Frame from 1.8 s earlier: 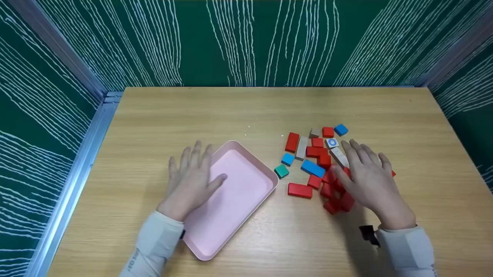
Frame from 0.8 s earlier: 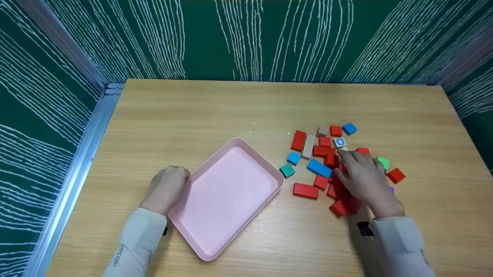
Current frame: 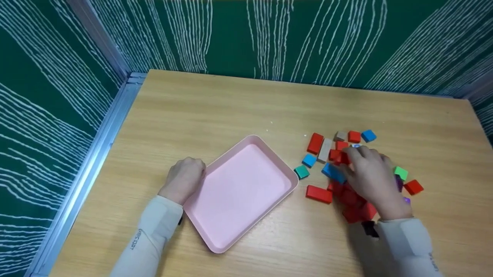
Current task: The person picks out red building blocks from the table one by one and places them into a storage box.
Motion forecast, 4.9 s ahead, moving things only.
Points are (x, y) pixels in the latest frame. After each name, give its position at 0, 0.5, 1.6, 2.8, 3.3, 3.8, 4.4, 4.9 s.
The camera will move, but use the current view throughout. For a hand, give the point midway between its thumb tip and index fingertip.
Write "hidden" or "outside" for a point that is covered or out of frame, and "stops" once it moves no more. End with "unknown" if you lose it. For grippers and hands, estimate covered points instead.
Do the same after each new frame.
small red block: (337, 156) (283, 168) (275, 180) stops
long red block: hidden (368, 187) (368, 187) (370, 190) (351, 182) (275, 185) (259, 200) (260, 200)
right hand: (351, 158) (293, 170) (291, 174) (378, 187) (357, 178) (284, 184) (265, 200) (282, 191)

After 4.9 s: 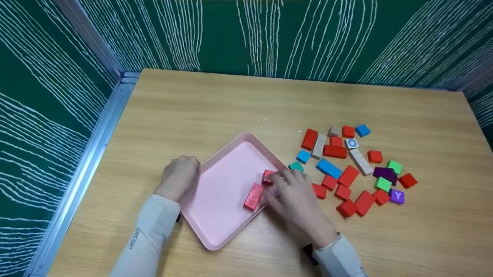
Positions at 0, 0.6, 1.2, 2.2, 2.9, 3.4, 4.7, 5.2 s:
long red block: (317, 190) (313, 189) (311, 177) (247, 169) (248, 173) stops
long red block: (335, 152) (335, 152) (335, 152) (335, 152) (335, 152) hidden (330, 147) (278, 144)
right hand: (275, 187) (322, 189) (321, 179) (258, 170) (266, 165) (323, 152) (341, 147) (288, 145)

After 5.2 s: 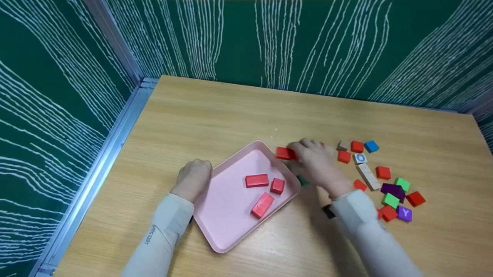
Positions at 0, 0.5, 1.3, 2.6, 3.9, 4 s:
long red block: (287, 154) (253, 162) (254, 165) (254, 165) hidden hidden
long red block: (317, 151) (317, 151) (317, 151) (310, 149) (231, 179) (231, 179)
right hand: (297, 156) (264, 162) (277, 153) (317, 147) (239, 178) (240, 177)

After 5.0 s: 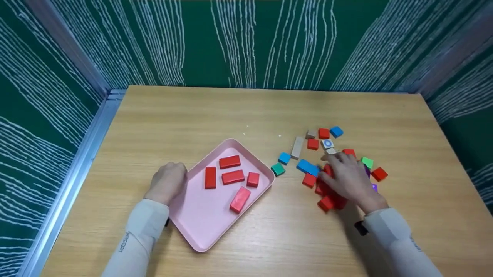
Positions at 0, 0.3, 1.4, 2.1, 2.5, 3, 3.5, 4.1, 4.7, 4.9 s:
long red block: (327, 173) (326, 174) (278, 170) (218, 199) stops
small red block: (327, 204) (327, 204) (327, 204) (327, 204) (327, 204) (327, 204) (329, 202) (321, 194) (230, 203) (223, 213)
right hand: (329, 165) (330, 170) (286, 168) (224, 198) (225, 198) (281, 185) (331, 194) (322, 191) (233, 202) (226, 212)

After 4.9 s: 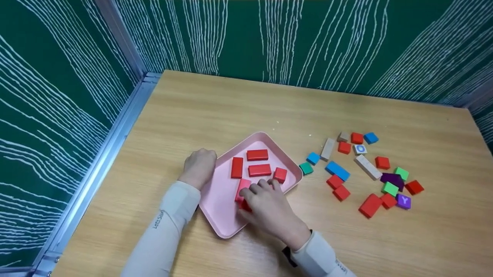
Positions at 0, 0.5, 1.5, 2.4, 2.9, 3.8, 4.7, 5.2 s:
long red block: (371, 205) (371, 205) (371, 206) (299, 186) (232, 199) (226, 207) stops
small red block: (341, 193) (341, 193) (341, 193) (341, 193) (341, 193) (341, 193) (341, 194) (325, 184)
right hand: (250, 204) (252, 206) (376, 201) (305, 184) (237, 198) (258, 195) (351, 193) (332, 185)

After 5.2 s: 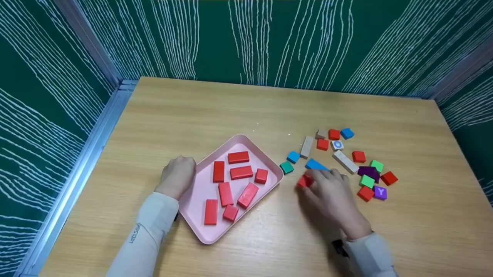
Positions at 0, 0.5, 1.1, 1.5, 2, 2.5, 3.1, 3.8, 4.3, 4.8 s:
small red block: (306, 181) (241, 180) (237, 185) stops
small red block: (313, 178) (313, 178) (313, 178) (312, 176) (311, 175) (309, 176) (262, 169) (209, 189) stops
right hand: (313, 181) (249, 180) (247, 185) (281, 171) (319, 170) (317, 174) (270, 166) (222, 184) (241, 176) (335, 176)

